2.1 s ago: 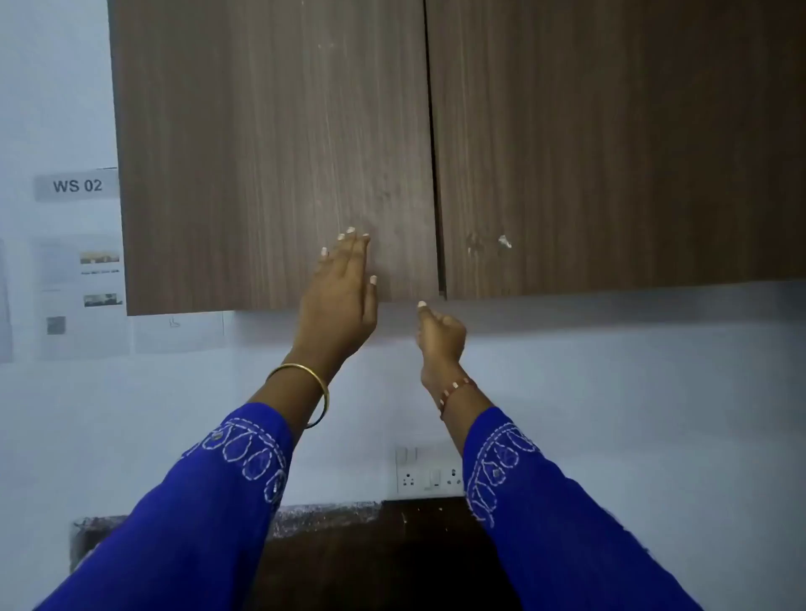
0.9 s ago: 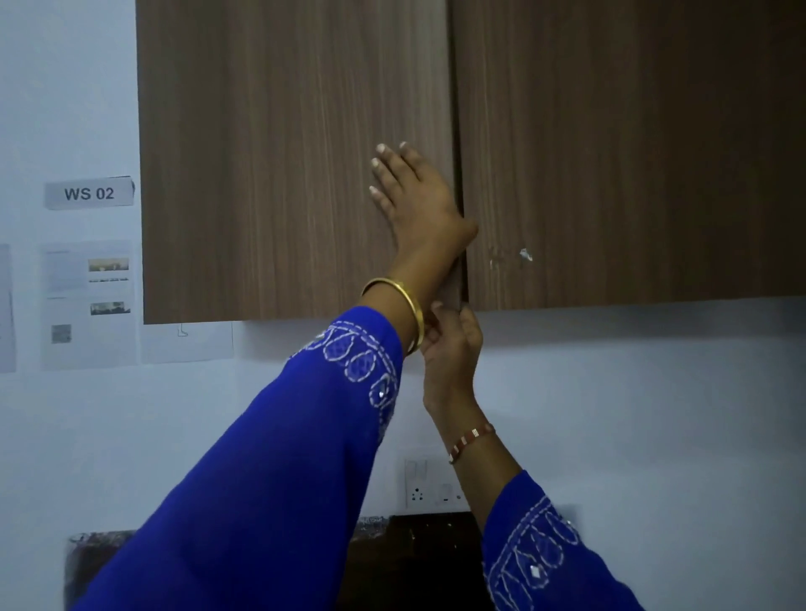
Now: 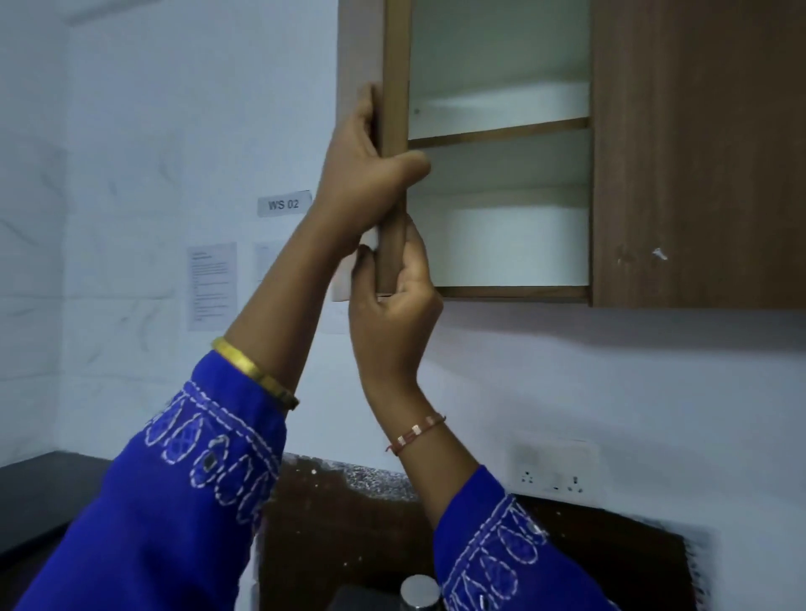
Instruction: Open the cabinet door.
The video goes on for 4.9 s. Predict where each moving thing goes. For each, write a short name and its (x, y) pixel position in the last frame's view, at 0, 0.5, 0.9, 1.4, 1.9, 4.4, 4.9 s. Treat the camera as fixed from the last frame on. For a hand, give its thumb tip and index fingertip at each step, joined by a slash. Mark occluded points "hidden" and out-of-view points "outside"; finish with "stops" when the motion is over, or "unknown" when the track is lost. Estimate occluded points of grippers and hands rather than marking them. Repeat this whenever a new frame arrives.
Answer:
wooden cabinet door (left-hinged): (374, 139) (232, 120) (236, 136) (249, 162) stops
wooden cabinet door (right-hinged): (703, 154) (703, 154) (703, 154) (703, 154) (703, 154) outside outside
left hand: (428, 162)/(391, 108) (95, 168)/(118, 129) (56, 177)/(72, 143) (147, 161)/(136, 85) (486, 223)/(479, 177) unknown
right hand: (365, 242)/(398, 205) (80, 262)/(120, 209) (56, 277)/(87, 223) (177, 282)/(219, 241) (506, 288)/(523, 246) unknown

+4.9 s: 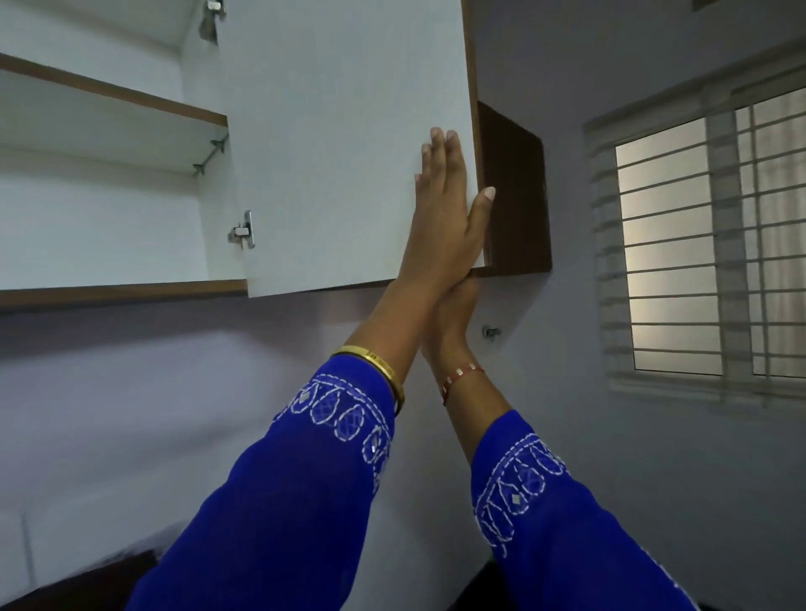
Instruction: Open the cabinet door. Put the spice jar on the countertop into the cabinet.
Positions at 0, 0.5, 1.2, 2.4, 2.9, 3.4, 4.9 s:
wooden cabinet door (right-hinged): (353, 139) (348, 163) stops
left hand: (487, 184)/(449, 132) (320, 188)/(317, 146) outside unknown

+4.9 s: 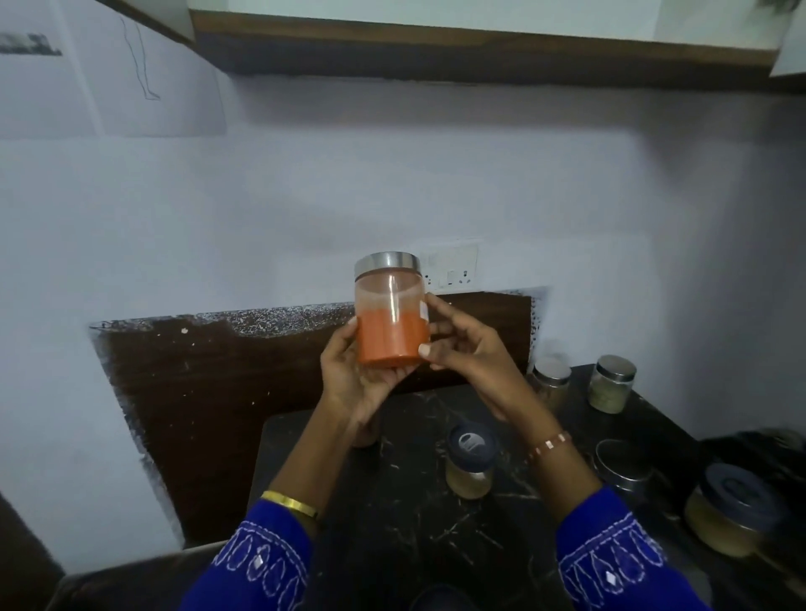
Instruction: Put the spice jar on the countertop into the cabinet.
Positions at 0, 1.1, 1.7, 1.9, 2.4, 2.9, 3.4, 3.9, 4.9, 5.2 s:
steel-lidded jar of red chili powder: (390, 311) (428, 233) outside outside outside outside stops
grey-lidded black pepper jar: (443, 601) (443, 601) (443, 601) (443, 601) (443, 601) (443, 601) (443, 601) (443, 601) outside (445, 586)
left hand: (366, 313)/(394, 311) (381, 228)/(417, 241) outside outside outside outside (282, 23)/outside (358, 259)/(362, 239) outside (410, 574)/(418, 550)
right hand: (418, 349)/(424, 296) (434, 253)/(456, 215) outside outside outside (265, 14)/(279, 4) outside (396, 233)/(403, 210) outside/(443, 574) outside/(453, 515)

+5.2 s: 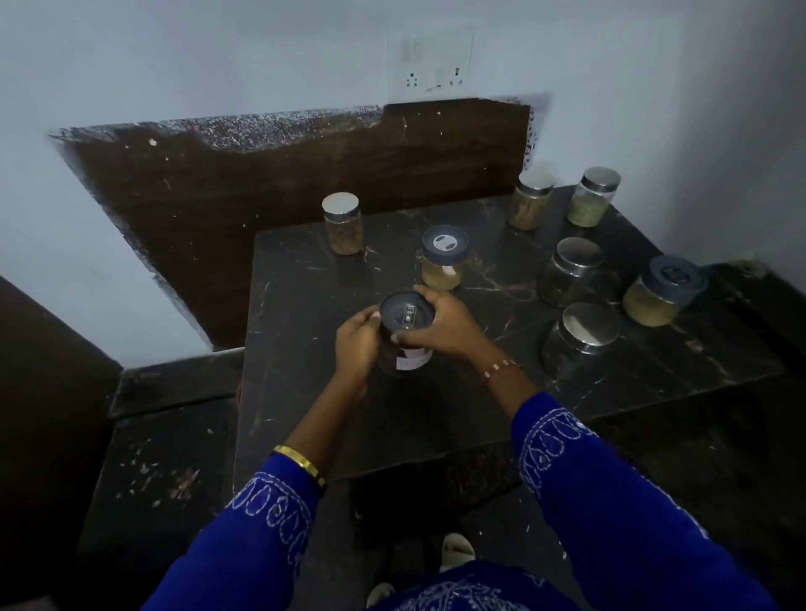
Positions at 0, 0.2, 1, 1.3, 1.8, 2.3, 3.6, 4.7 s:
grey-lidded black pepper jar: (407, 331) (416, 274) (410, 52) outside outside outside hidden hidden
left hand: (377, 319)/(386, 307) (383, 271)/(392, 260) (344, 43)/(383, 64) outside outside outside outside (549, 329)/(558, 318)
right hand: (392, 339)/(417, 285) (399, 260)/(420, 227) (420, 83)/(417, 49) outside outside outside outside (573, 348)/(595, 293)

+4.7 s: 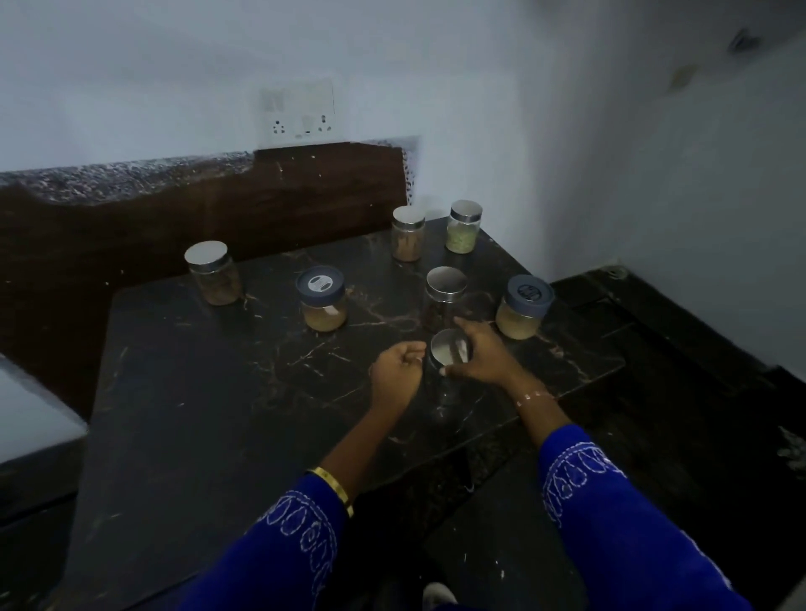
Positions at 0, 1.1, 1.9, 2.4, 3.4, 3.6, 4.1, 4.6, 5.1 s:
steel-lidded black pepper jar: (448, 368) (341, 170) (293, 132) (258, 10) outside outside outside outside outside
left hand: (412, 358)/(421, 346) (356, 193)/(329, 170) (263, 127)/(306, 134) outside outside outside outside outside (319, 65)/(330, 44)
right hand: (441, 373)/(457, 317) (374, 144)/(364, 140) (321, 149)/(340, 107) (274, 38)/(297, 5) outside outside outside outside (354, 57)/(369, 21)

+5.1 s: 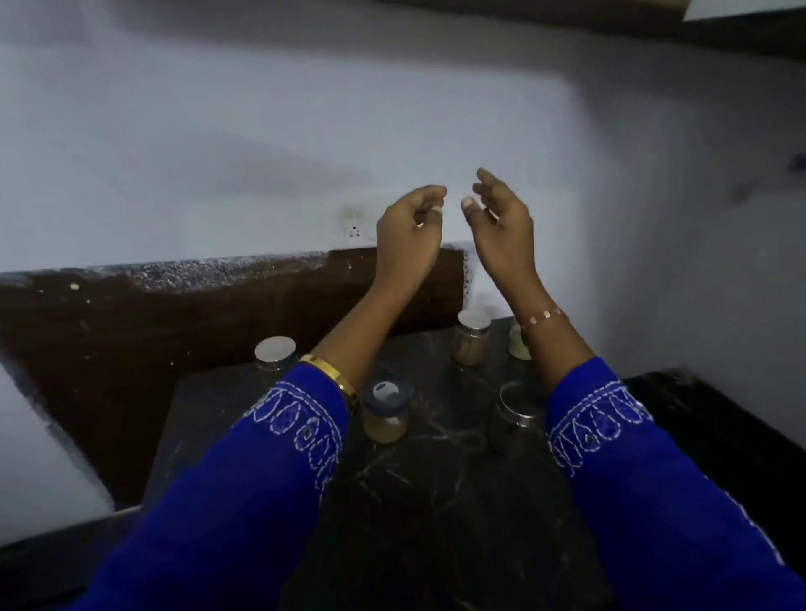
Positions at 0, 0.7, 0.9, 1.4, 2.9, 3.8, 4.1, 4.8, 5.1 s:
steel-lidded jar of cloves: (515, 416) (515, 416) (519, 407) (518, 353) (438, 232) outside outside outside outside
left hand: (433, 208)/(442, 189) (494, 369)/(494, 360) (485, 390)/(484, 382) (500, 366)/(484, 353) (404, 228)/(419, 228) outside outside outside outside
right hand: (466, 201)/(479, 170) (511, 402)/(514, 361) (507, 427)/(507, 373) (505, 349)/(510, 324) (452, 223)/(450, 211) outside outside outside outside

